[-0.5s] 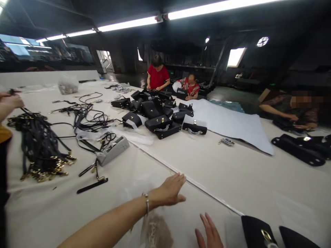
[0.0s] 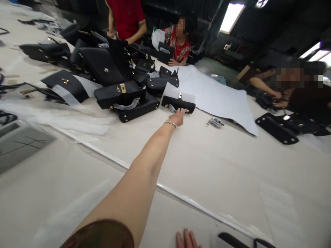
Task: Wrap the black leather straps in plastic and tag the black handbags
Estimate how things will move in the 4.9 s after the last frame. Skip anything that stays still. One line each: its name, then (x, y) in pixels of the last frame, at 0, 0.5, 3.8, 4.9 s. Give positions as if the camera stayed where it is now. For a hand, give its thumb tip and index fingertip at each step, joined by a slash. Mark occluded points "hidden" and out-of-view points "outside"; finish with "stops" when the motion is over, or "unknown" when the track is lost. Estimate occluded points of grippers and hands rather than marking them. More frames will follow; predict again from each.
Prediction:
black handbag with plastic-wrapped handle: (178, 103) (170, 132) hidden hidden
left hand: (180, 120)/(183, 110) (167, 142)/(166, 140) unknown

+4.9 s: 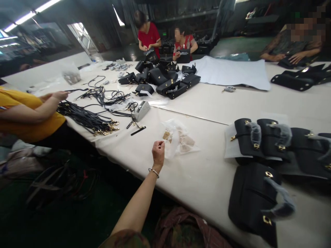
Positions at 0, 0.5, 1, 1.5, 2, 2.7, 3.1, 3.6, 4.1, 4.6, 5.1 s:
brown paper tag with string: hidden hidden hidden hidden hidden (216, 172) (227, 176) (220, 171) (218, 162) (207, 159) (213, 200)
brown paper tag with string: hidden hidden hidden hidden hidden hidden (217, 178) hidden hidden hidden (186, 151)
left hand: (164, 144)/(166, 144) (168, 138)/(167, 139) (173, 138)/(175, 139) (193, 158)/(196, 160) (197, 194)/(202, 176) (204, 188)/(204, 183) (222, 194)/(227, 172) (216, 175)/(217, 181) (210, 168)/(211, 171) (207, 147)/(208, 153) (192, 140)/(191, 143)

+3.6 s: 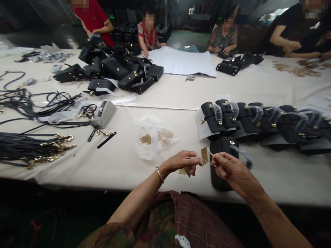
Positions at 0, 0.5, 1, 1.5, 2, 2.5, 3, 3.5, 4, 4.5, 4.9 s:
brown paper tag with string: (205, 155) (201, 147) (192, 147) (203, 183) (205, 161) (206, 182) (200, 185) (244, 213) (256, 184) (250, 182) (245, 180)
left hand: (203, 160)/(203, 164) (197, 155)/(197, 158) (190, 137)/(191, 142) (172, 132)/(172, 135) (205, 169)/(206, 164) (214, 174)/(207, 178) (207, 180)/(203, 182) (235, 196)/(232, 195) (238, 162)/(238, 164) (236, 164)/(230, 164) (237, 171)/(230, 171)
right hand: (217, 154)/(214, 158) (218, 151)/(215, 150) (192, 154)/(192, 144) (199, 165)/(198, 168) (210, 161)/(209, 162) (221, 175)/(218, 174) (240, 205)/(234, 197) (275, 189)/(267, 191) (246, 164)/(243, 167) (249, 179)/(246, 179) (248, 174)/(244, 179)

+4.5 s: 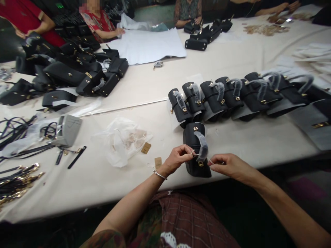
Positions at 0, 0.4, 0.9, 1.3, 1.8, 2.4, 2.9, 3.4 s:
black handbag with plastic-wrapped handle: (197, 149) (197, 149) (197, 149) (197, 149) (197, 149) (197, 149) (198, 150) (306, 149)
brown paper tag with string: (209, 170) (204, 170) (196, 166) (193, 162) (198, 170) (185, 179) (197, 170) (310, 163)
left hand: (194, 157)/(190, 157) (194, 164)/(192, 164) (186, 161)/(185, 161) (193, 188)/(201, 173) (194, 176)/(196, 166) (182, 188)/(189, 180) (183, 183)/(190, 181) (199, 161)/(196, 160)
right hand: (210, 166)/(209, 167) (206, 163)/(206, 167) (201, 165)/(207, 169) (199, 163)/(200, 167) (199, 163)/(202, 164) (211, 151)/(216, 145) (208, 144)/(207, 150) outside

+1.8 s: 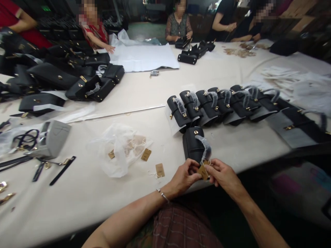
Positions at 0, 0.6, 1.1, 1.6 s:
black handbag with plastic-wrapped handle: (196, 149) (196, 149) (198, 153) (283, 147)
brown paper tag with string: (203, 172) (192, 183) (202, 172) (290, 158)
left hand: (201, 178)/(201, 168) (190, 192)/(195, 183) (189, 187)/(195, 185) (201, 164)/(198, 163)
right hand: (203, 165)/(205, 166) (214, 152)/(216, 147) (211, 146)/(209, 152) (308, 137)/(305, 142)

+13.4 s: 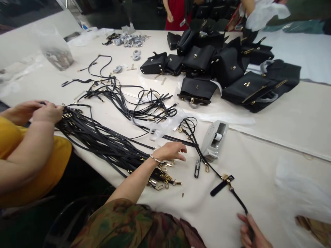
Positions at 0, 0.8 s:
clear plastic wrapping strip: (167, 128) (180, 160)
left hand: (185, 160)/(186, 153) (174, 195)/(170, 196)

